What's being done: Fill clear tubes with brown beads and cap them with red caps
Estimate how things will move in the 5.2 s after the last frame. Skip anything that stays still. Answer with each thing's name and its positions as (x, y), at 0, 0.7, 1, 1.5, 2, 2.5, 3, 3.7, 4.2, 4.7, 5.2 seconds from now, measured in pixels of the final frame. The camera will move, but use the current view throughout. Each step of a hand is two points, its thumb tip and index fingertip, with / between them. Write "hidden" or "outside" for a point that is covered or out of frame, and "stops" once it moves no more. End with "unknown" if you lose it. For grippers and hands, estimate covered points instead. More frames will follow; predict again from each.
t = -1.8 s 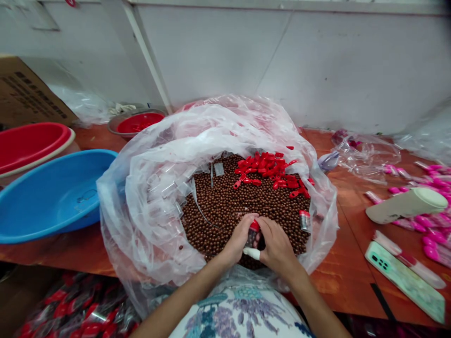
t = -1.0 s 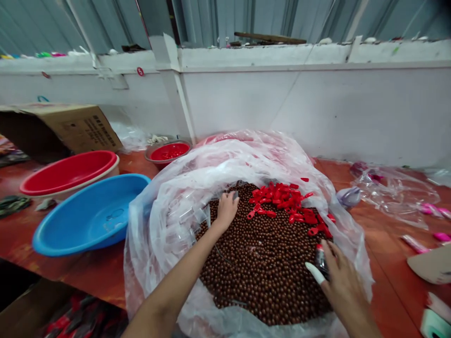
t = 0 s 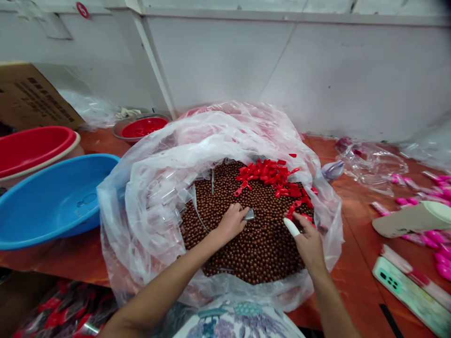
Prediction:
clear plastic tube: (248, 214) (263, 215) (264, 219) (258, 226) (257, 231) (260, 234) (257, 236) (253, 250) (255, 253) (252, 249) (249, 249)
red flip cap: (290, 214) (291, 225) (280, 213) (266, 214) (267, 220) (270, 220) (263, 226) (253, 236) (255, 238) (257, 236) (253, 236)
left hand: (245, 221)/(251, 211) (262, 222)/(267, 210) (263, 228)/(268, 213) (261, 237)/(263, 222) (260, 242)/(262, 226) (261, 245)/(263, 229) (261, 248)/(262, 231) (242, 223)/(262, 235) (248, 226)/(264, 226) (252, 229)/(263, 227) (250, 228)/(261, 237)
right hand: (288, 222)/(289, 212) (289, 235)/(290, 224) (282, 223)/(281, 212) (277, 232)/(268, 220) (273, 230)/(276, 217) (275, 231)/(270, 222) (273, 233)/(266, 224) (255, 257)/(254, 234) (258, 260)/(258, 233) (256, 257)/(265, 232) (256, 255)/(257, 229)

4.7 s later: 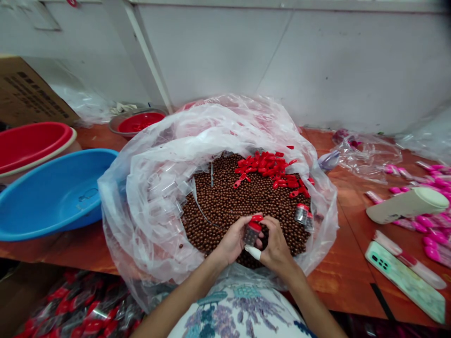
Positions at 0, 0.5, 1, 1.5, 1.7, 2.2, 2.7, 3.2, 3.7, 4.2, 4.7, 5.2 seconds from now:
clear plastic tube: (251, 236) (248, 236) (249, 241) (295, 219) (295, 217) (295, 217) hidden hidden hidden hidden hidden hidden
clear plastic tube: hidden hidden hidden hidden hidden (215, 195) (240, 202) (255, 204) (258, 207) (255, 216) (252, 219) (252, 223)
red flip cap: hidden hidden hidden hidden (239, 181) (234, 187) (277, 206) (280, 215) (278, 211) (272, 210) (268, 212) (258, 217)
left hand: (250, 217)/(261, 215) (248, 216)/(259, 225) (252, 221)/(260, 218) (209, 170)/(209, 167) (206, 172)/(209, 170) (213, 200)/(216, 189) (238, 204)/(243, 197) (253, 207)/(258, 200) (256, 212)/(260, 203) (254, 223)/(256, 213) (250, 226)/(252, 215) (250, 228)/(252, 217)
right hand: (255, 243)/(262, 219) (254, 241)/(255, 217) (252, 247)/(252, 224) (289, 223)/(299, 204) (268, 220)/(261, 208) (244, 190)/(233, 184) (277, 214)/(277, 203) (284, 222)/(281, 211) (280, 219)/(280, 207) (275, 218)/(276, 203) (274, 222)/(269, 207) (269, 229)/(260, 216)

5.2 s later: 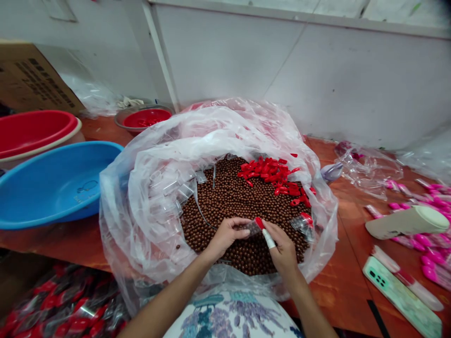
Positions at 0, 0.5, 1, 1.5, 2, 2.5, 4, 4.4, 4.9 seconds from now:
clear plastic tube: (253, 228) (255, 231) (244, 243) (248, 245) (249, 248) (289, 231) hidden hidden (288, 232)
red flip cap: (259, 223) (260, 224) (253, 231) (251, 232) (250, 236) (288, 220) hidden (288, 222) (288, 222)
clear plastic tube: hidden hidden hidden hidden hidden hidden (251, 206) (250, 214) (254, 224)
red flip cap: hidden hidden hidden hidden hidden hidden (275, 219) (269, 221) (262, 220)
left hand: (251, 234)/(253, 223) (254, 239)/(252, 227) (245, 223)/(254, 225) (247, 221)/(259, 225) (250, 229)/(257, 227) (199, 183)/(209, 175) (252, 207)/(253, 204) (251, 213)/(250, 210) (254, 227)/(255, 220)
right hand: (270, 236)/(262, 222) (255, 240)/(259, 219) (262, 237)/(264, 223) (248, 252)/(253, 224) (249, 254)/(250, 230) (284, 233)/(287, 213) (282, 222)/(278, 211) (271, 226)/(271, 213) (265, 226)/(263, 213)

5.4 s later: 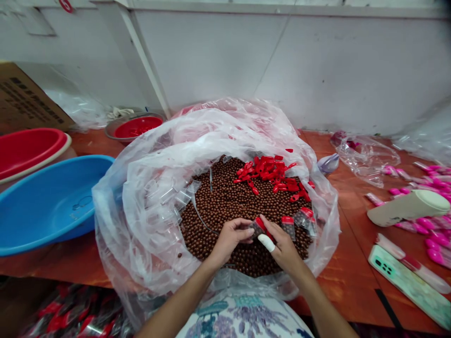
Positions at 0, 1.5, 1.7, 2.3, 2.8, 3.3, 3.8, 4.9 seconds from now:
clear plastic tube: (256, 228) (254, 243) (251, 245) (277, 239) (299, 233) stops
red flip cap: (261, 223) (255, 232) (253, 234) (280, 237) (307, 240) stops
clear plastic tube: hidden hidden hidden (194, 186) (228, 203) (247, 200) (250, 205) (253, 226)
red flip cap: hidden hidden hidden hidden (248, 187) (275, 197) (279, 209) (257, 218)
left hand: (255, 231)/(255, 225) (251, 222)/(260, 225) (251, 226)/(258, 223) (198, 188)/(199, 183) (229, 202)/(233, 198) (247, 202)/(250, 197) (251, 207)/(251, 199) (252, 226)/(255, 218)
right hand: (260, 239)/(259, 216) (255, 251)/(255, 225) (252, 254)/(253, 228) (287, 229)/(279, 210) (255, 198)/(249, 194) (277, 208)/(278, 196) (276, 217)/(275, 204) (252, 235)/(257, 217)

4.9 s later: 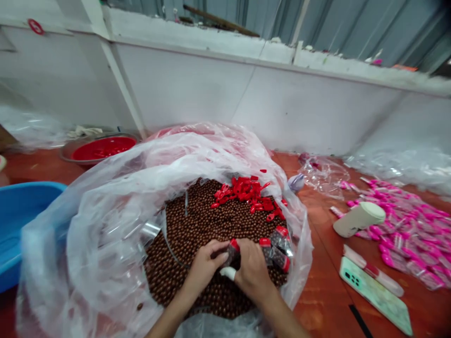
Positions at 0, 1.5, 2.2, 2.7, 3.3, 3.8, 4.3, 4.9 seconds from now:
clear plastic tube: (230, 255) (232, 280) (259, 275) (267, 280) stops
red flip cap: (235, 245) (234, 263) (261, 257) (255, 271) stops
clear plastic tube: hidden hidden hidden (154, 235) (206, 230) (222, 225) (226, 229) (232, 247)
red flip cap: hidden hidden hidden hidden (226, 211) (259, 228) (252, 232) (245, 234)
left hand: (228, 256)/(232, 245) (231, 253)/(240, 252) (167, 232)/(175, 221) (155, 237)/(155, 232) (204, 232)/(208, 227) (221, 228)/(224, 222) (226, 231)/(226, 226) (230, 257)/(232, 243)
right hand: (230, 266)/(235, 244) (233, 285)/(234, 253) (263, 274)/(260, 247) (249, 234)/(233, 221) (232, 213)/(229, 212) (263, 232)/(262, 221) (256, 245)/(255, 234) (251, 244)/(249, 231)

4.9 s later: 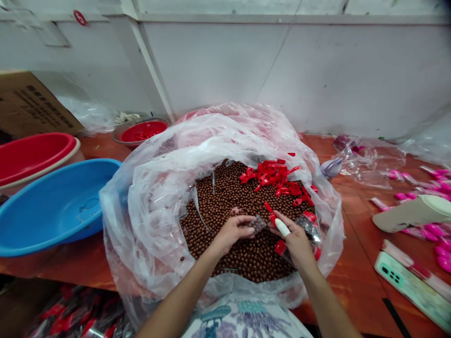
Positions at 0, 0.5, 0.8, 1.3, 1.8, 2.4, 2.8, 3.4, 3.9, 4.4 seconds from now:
clear plastic tube: (258, 223) (259, 229) (259, 232) (244, 234) (249, 236) (246, 238) (247, 241) (246, 249) (250, 248) (292, 237)
red flip cap: (271, 213) (259, 217) (255, 220) (243, 221) (248, 225) (244, 225) (245, 227) (249, 236) (253, 235) (292, 225)
left hand: (257, 231)/(257, 220) (258, 236)/(258, 223) (259, 240)/(257, 228) (244, 228)/(247, 222) (249, 232)/(253, 227) (235, 216)/(251, 220) (230, 217)/(255, 217) (247, 227)/(257, 224) (253, 228)/(261, 228) (286, 257)/(298, 252)
right hand: (277, 223)/(274, 211) (263, 237)/(262, 216) (258, 241)/(259, 219) (272, 230)/(262, 227) (265, 227)/(262, 222) (253, 247)/(257, 220) (255, 250)/(259, 221) (252, 257)/(251, 228) (285, 248)/(281, 228) (315, 239)/(317, 235)

